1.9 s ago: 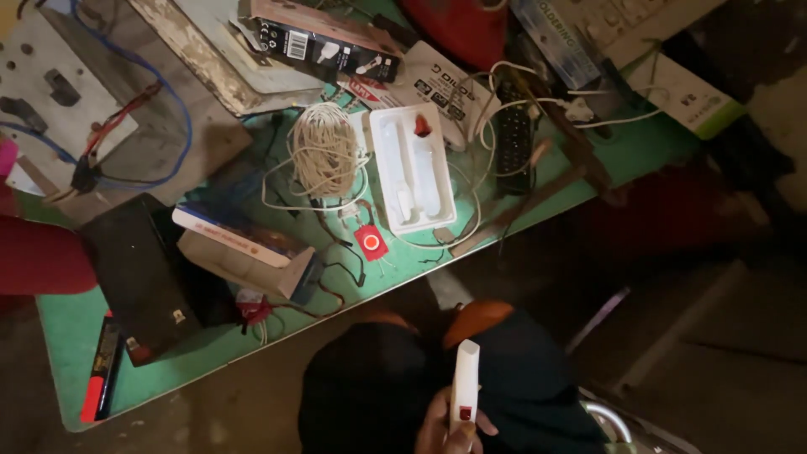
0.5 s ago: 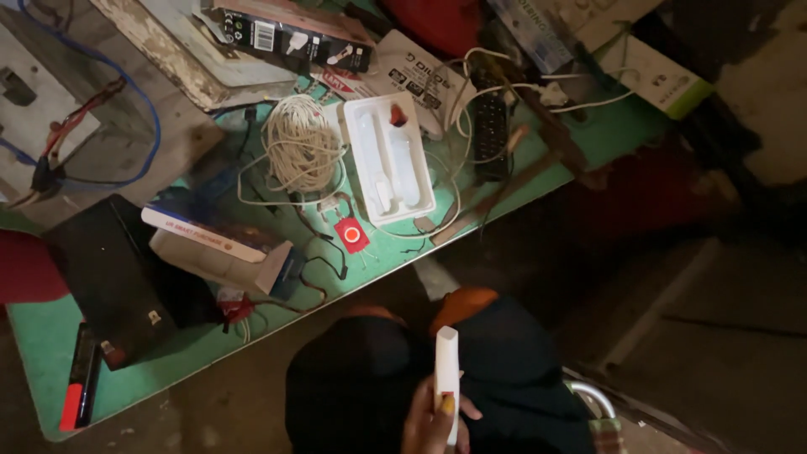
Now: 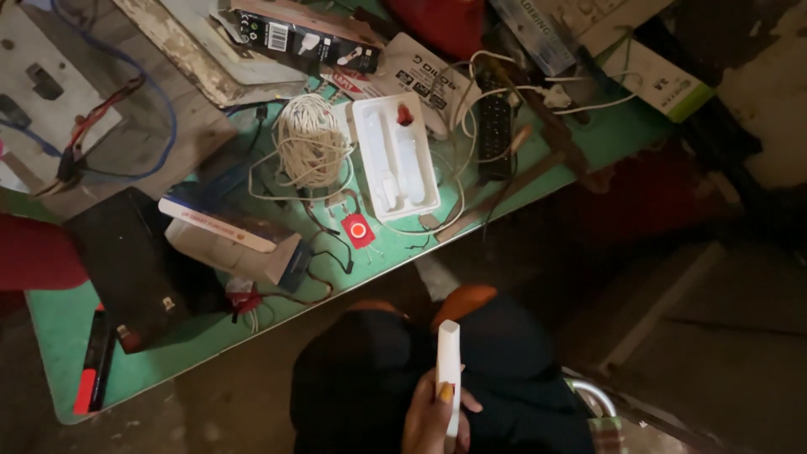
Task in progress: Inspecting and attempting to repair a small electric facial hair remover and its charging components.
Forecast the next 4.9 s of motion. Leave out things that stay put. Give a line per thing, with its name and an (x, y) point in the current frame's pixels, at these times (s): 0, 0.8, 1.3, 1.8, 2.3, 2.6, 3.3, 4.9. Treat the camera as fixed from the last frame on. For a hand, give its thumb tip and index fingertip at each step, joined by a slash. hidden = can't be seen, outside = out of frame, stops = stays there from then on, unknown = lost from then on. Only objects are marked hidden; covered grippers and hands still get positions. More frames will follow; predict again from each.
white and red facial hair remover: (449, 405) (431, 390) (411, 239) (418, 219) (427, 219) (415, 219) (415, 235) (364, 248)
white hair remover cap: (449, 351) (429, 332) (409, 174) (422, 175) (452, 163) (498, 149) (428, 183) (346, 187)
white charging cable: hidden (449, 451) (417, 378) (424, 359) (412, 363) (404, 359) (416, 359) (474, 319)
left hand: (443, 382)/(450, 368) (417, 362)/(441, 346) (395, 209)/(418, 205) (414, 220)/(412, 205) (419, 221)/(419, 203) (409, 220)/(423, 209) (406, 219)/(420, 208) (348, 226)/(372, 242)

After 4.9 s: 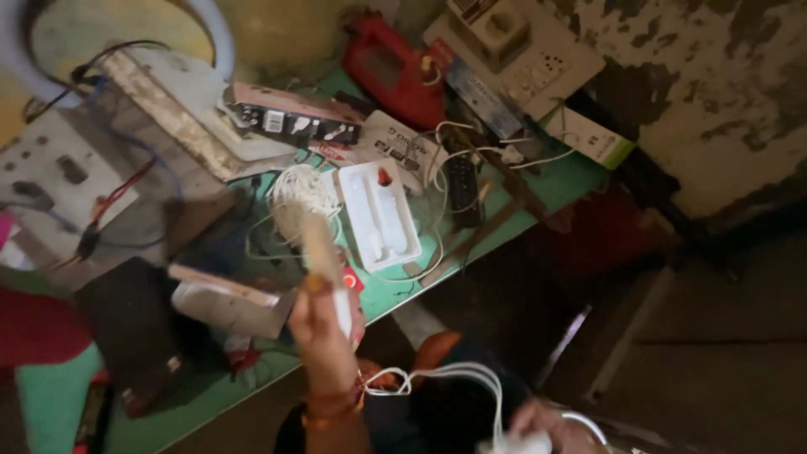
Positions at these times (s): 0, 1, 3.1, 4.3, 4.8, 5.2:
white and red facial hair remover: (338, 304) (344, 256) (319, 138) hidden hidden hidden
white hair remover cap: (319, 246) (268, 237) (224, 125) hidden hidden hidden
white charger plug adapter: hidden (592, 181) (615, 123) hidden hidden hidden
white charging cable: (448, 371) (470, 210) (440, 126) hidden hidden hidden
left hand: (321, 284)/(346, 297) (359, 237)/(304, 223) (323, 183)/(286, 178) unknown

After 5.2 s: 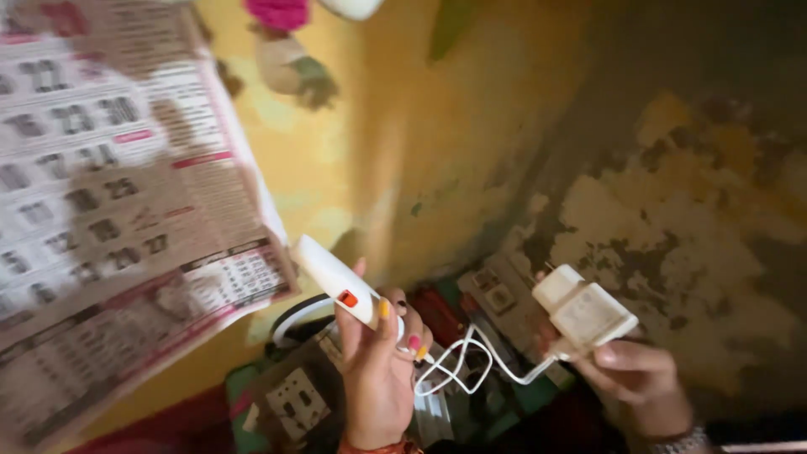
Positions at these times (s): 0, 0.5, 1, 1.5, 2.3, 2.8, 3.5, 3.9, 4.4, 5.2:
white and red facial hair remover: (380, 320) (456, 334) (456, 334) (432, 337) (501, 378) (487, 373) (479, 367) (490, 380) (500, 411) (529, 428)
white hair remover cap: (324, 267) (411, 270) (409, 270) (380, 292) (467, 320) (434, 334) (437, 332) (441, 349) (446, 391) (483, 436)
white charger plug adapter: (584, 310) (687, 353) (660, 387) (655, 442) (645, 367) (672, 367) (563, 404) (560, 409) (577, 415) (591, 433)
white charging cable: (472, 356) (571, 421) (568, 419) (539, 415) (567, 448) (560, 431) outside (516, 439) outside (607, 438)
left hand: (390, 311)/(361, 263) (465, 318)/(438, 274) (470, 322)/(436, 278) (441, 312)/(421, 292) (557, 400)/(520, 357) (545, 391)/(511, 373) (529, 373)/(500, 363) (543, 386)/(514, 374) (550, 424)/(517, 400) (576, 444)/(553, 426)
right hand: (597, 356)/(542, 292) (753, 386)/(619, 325) (681, 435)/(583, 353) outside/(591, 369) (688, 407)/(604, 345) (717, 406)/(613, 349) (587, 442)/(537, 376) outside/(558, 379) outside/(564, 369) (622, 399)/(589, 387)

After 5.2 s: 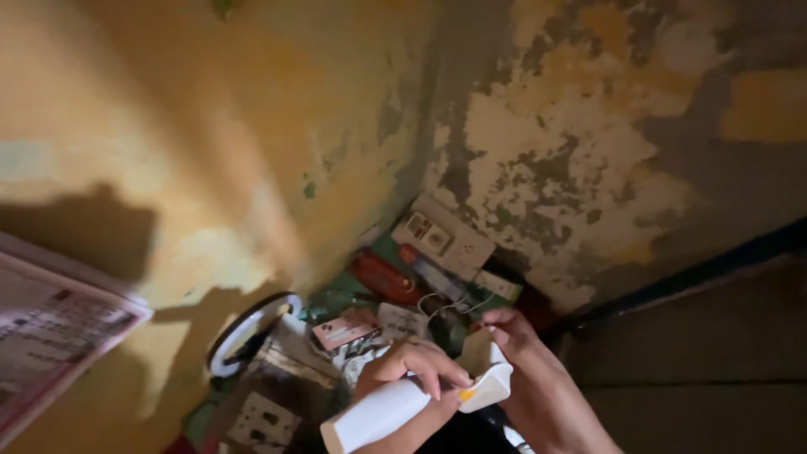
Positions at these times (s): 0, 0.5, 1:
white and red facial hair remover: (406, 396) (438, 398) outside
white hair remover cap: (357, 424) (392, 442) outside
white charger plug adapter: (484, 370) (509, 340) (512, 364)
white charging cable: (492, 373) (512, 369) outside
left hand: (458, 394)/(427, 387) (486, 389)/(478, 381) outside/(75, 453)
right hand: (504, 328)/(481, 322) (541, 304)/(493, 298) (520, 316)/(475, 312)

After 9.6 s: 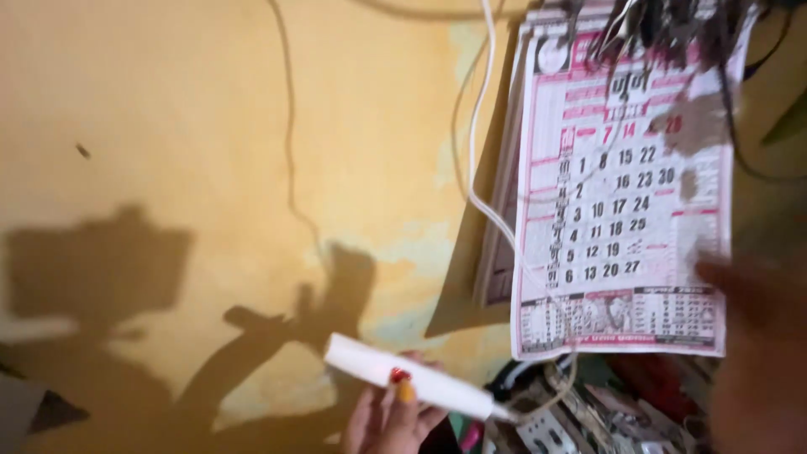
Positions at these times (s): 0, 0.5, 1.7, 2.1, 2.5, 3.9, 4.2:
white and red facial hair remover: (446, 393) (487, 385) (484, 361) (476, 361) (472, 364) (486, 370) (567, 336)
white hair remover cap: (361, 361) (404, 352) (399, 385) (412, 381) (410, 382) (411, 378) (399, 414)
white charging cable: (477, 202) (488, 204) (442, 202) (422, 200) (422, 203) (426, 202) (439, 196)
left hand: (400, 389)/(407, 359) (455, 387)/(449, 348) (476, 390)/(432, 371) (480, 377)/(439, 360) (478, 377)/(438, 359) (490, 399)/(441, 355) (475, 413)/(436, 386)
right hand: (753, 311)/(709, 292) (500, 433)/(515, 369) (475, 398)/(464, 350) (471, 391)/(464, 349) (468, 398)/(468, 343) (476, 396)/(467, 344) (586, 338)/(532, 319)

